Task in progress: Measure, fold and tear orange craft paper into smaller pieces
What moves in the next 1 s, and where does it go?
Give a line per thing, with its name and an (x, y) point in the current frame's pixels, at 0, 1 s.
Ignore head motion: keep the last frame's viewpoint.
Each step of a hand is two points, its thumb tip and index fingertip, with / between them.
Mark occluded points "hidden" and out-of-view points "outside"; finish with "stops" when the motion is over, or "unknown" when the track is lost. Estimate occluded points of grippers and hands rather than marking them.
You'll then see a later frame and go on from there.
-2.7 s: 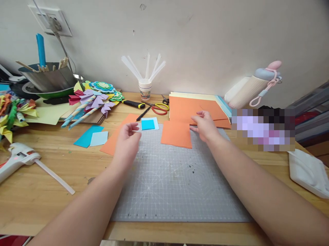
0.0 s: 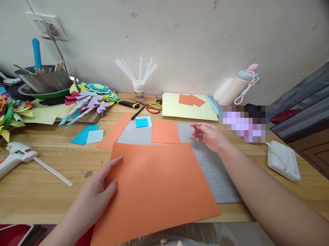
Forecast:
red pencil: (198, 132) (168, 139)
left hand: (119, 181)/(120, 159) (118, 186)/(125, 167)
right hand: (193, 129)/(190, 130) (171, 146)/(168, 148)

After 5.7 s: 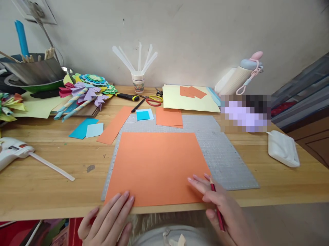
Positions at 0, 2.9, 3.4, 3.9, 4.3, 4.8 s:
large orange paper sheet: (157, 166) (145, 162) (147, 162) (157, 159) stops
red pencil: (217, 205) hidden hidden (199, 194) (195, 196) (196, 197)

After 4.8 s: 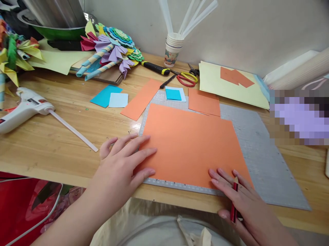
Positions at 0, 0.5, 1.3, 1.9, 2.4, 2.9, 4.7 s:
left hand: (150, 165)/(155, 152) (150, 165)/(154, 154) (138, 173)/(146, 169) (129, 188)/(138, 173) (129, 188)/(137, 173) (135, 182)/(139, 174) (148, 171)/(146, 174)
right hand: (221, 205)/(211, 181) (221, 206)/(210, 183) (220, 207)/(210, 184) (221, 209)/(211, 184) (221, 208)/(212, 181) (222, 198)/(218, 172) unknown

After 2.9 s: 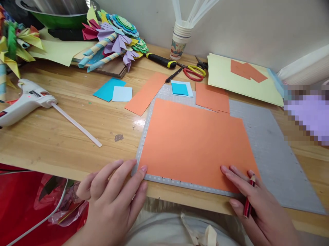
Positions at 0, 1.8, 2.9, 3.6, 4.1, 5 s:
large orange paper sheet: (196, 143) (200, 145) (205, 146) (205, 147) (206, 147) (202, 143)
red pencil: (249, 197) hidden (265, 128) (256, 129) (256, 128) (254, 132)
left hand: (140, 179)/(144, 171) (154, 168)/(152, 171) (158, 166)/(161, 159) (168, 146)/(161, 125) (167, 146)/(160, 126) (169, 152)/(163, 129)

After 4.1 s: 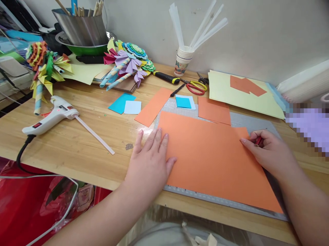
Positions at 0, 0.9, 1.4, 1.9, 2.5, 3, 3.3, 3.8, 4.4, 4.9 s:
red pencil: (258, 141) (256, 144) (256, 144) (256, 144) (257, 144) (257, 145) (257, 145) (257, 144) (256, 144) (304, 136)
left hand: (173, 156)/(167, 136) (175, 161)/(170, 139) (178, 165)/(171, 139) (178, 167)/(171, 140) (174, 170)/(169, 145) (140, 197)/(151, 179) (142, 195)/(153, 178) (144, 197)/(152, 179) (143, 196)/(152, 178) (160, 184)/(157, 183)
right hand: (242, 141)/(250, 141) (241, 143)/(248, 143) (241, 142)/(248, 143) (242, 143)/(248, 143) (242, 143)/(248, 143) (241, 143)/(247, 142) (241, 143)/(248, 142) (240, 143)/(247, 142) (241, 143)/(247, 141) (285, 121)/(272, 122)

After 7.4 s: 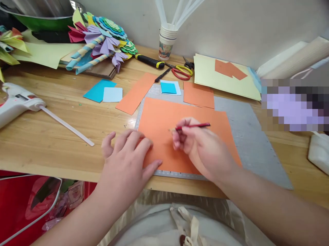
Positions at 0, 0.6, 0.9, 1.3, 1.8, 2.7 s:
red pencil: (191, 126) (204, 176) (203, 176) (204, 176) (203, 177) (266, 188)
left hand: (157, 158)/(151, 150) (159, 164)/(176, 167) (160, 164)/(177, 166) (161, 163)/(177, 166) (161, 164)/(177, 166) (124, 154)/(137, 141)
right hand: (181, 127)/(180, 129) (190, 175)/(192, 180) (191, 175)/(191, 181) (191, 175)/(193, 181) (190, 176)/(191, 182) (248, 182)/(236, 172)

